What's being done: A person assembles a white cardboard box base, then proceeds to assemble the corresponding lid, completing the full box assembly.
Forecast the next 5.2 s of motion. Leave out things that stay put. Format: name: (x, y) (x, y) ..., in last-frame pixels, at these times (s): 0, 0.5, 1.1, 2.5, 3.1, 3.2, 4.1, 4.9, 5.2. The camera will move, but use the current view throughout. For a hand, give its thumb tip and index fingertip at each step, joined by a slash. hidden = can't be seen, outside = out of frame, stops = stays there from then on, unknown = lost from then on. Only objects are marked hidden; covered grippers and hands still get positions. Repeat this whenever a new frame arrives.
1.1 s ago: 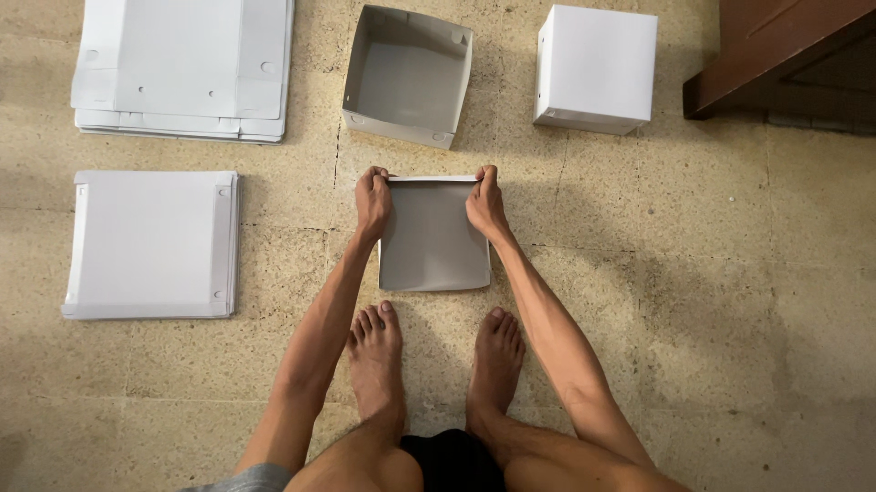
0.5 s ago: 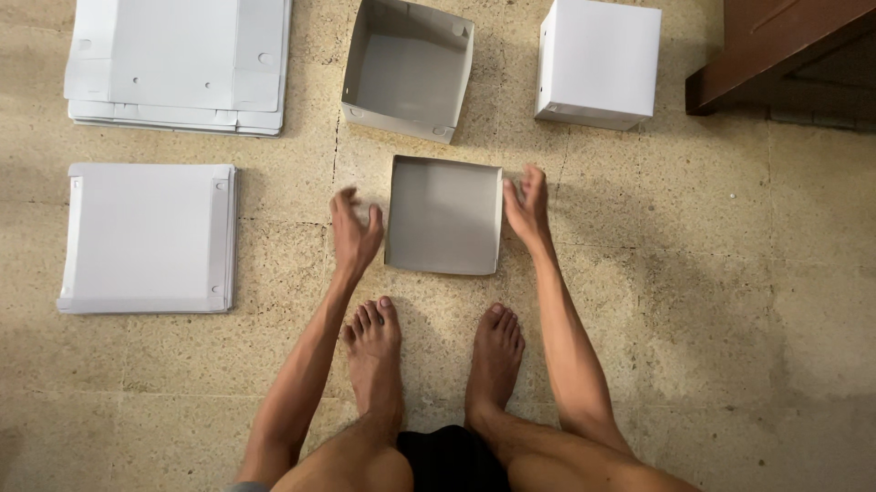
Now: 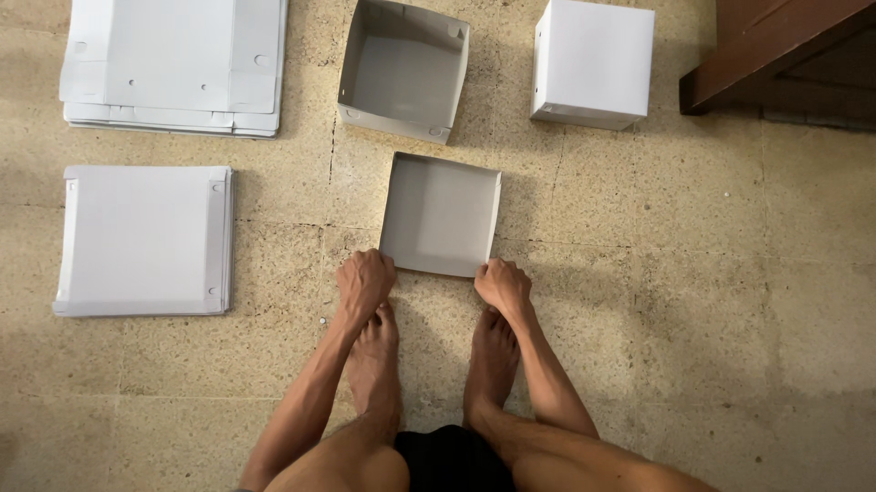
shallow white cardboard box lid: (441, 216) (441, 215) (448, 202) (527, 197) (519, 211) (505, 210) (427, 170) (426, 230) (417, 241)
deep white cardboard box base: (404, 71) (404, 71) (404, 71) (404, 71) (423, 172) (418, 172) hidden hidden hidden
left hand: (383, 262)/(378, 277) (380, 257)/(373, 266) (393, 244)/(384, 253) (417, 129)/(422, 109) (456, 225)/(466, 220) (442, 215)/(453, 214) (390, 189)/(371, 181) (386, 211)/(364, 199) (389, 172)/(388, 170)
right hand: (479, 268)/(487, 278) (480, 273)/(486, 280) (492, 251)/(494, 254) (552, 216)/(515, 211) (569, 209)/(540, 209) (562, 199)/(546, 202) (477, 143)/(479, 147) (482, 192)/(487, 185) (467, 192)/(468, 198)

